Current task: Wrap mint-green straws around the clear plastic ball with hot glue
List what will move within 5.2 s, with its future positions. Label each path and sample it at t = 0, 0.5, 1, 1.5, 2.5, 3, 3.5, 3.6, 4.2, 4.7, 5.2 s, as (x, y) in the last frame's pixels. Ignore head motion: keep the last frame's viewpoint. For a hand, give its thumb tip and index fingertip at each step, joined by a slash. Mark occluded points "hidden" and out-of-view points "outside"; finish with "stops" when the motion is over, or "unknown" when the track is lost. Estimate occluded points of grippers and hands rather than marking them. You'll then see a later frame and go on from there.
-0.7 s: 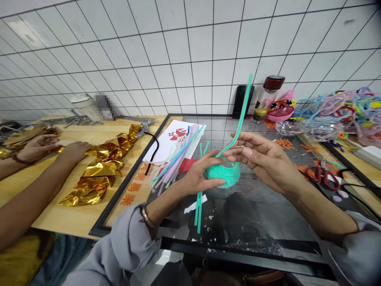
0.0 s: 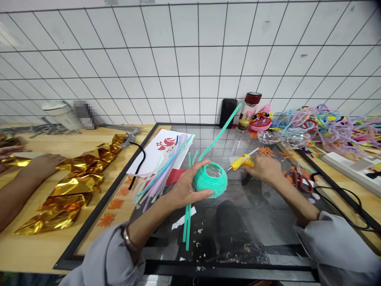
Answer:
yellow hot glue gun: (243, 163) (247, 149) (239, 153) stops
right hand: (245, 166)/(252, 164) (248, 155)/(253, 151) (240, 160)/(245, 154) (240, 161)/(244, 155) (242, 160)/(244, 155) stops

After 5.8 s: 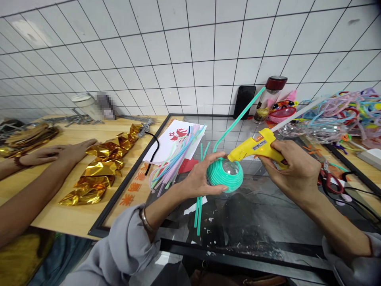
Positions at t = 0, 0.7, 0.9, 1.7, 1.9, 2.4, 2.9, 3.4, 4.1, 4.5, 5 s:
left hand: (226, 192)/(225, 154) (226, 192)/(225, 155) (226, 192)/(225, 155) (226, 192)/(225, 155) (226, 192)/(225, 155) (227, 192)/(226, 156) (227, 192)/(223, 159) (227, 192)/(214, 168) (226, 193)/(219, 162) (227, 194)/(223, 161) (227, 194)/(223, 162)

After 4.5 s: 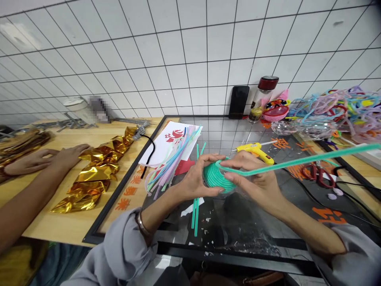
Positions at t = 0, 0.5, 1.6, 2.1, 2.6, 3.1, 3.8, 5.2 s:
left hand: (224, 194)/(219, 161) (224, 194)/(219, 162) (223, 194)/(222, 159) (224, 193)/(225, 159) (224, 193)/(224, 165) (224, 192)/(222, 168) (224, 192)/(225, 166) (225, 197)/(222, 165)
right hand: (225, 176)/(221, 164) (235, 169)/(234, 170) (232, 171)/(234, 176) stops

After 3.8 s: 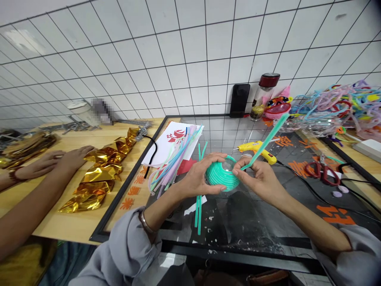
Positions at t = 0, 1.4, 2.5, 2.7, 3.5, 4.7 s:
right hand: (234, 169)/(236, 175) (232, 169)/(234, 173) (224, 175)/(220, 156) (223, 175)/(219, 157) (220, 175)/(217, 158) (218, 175)/(218, 158)

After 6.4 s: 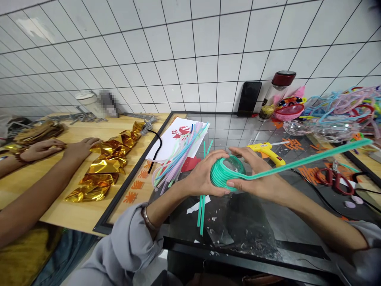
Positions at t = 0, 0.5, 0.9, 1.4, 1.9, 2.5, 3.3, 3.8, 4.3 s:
clear plastic ball wrapped in mint-green straws: (228, 173) (223, 167) (221, 166) (222, 170) (225, 175) stops
yellow hot glue gun: (266, 151) (261, 150) (261, 149) (258, 142) (255, 146) stops
left hand: (230, 195)/(230, 158) (227, 184)/(220, 152) (225, 181)/(217, 150) (225, 186)/(222, 152) (228, 193)/(225, 155) (225, 194)/(224, 156) stops
right hand: (227, 180)/(227, 150) (259, 151)/(269, 151) (260, 151)/(268, 156) (258, 151)/(265, 144) (255, 155)/(263, 148) (257, 154)/(264, 147) stops

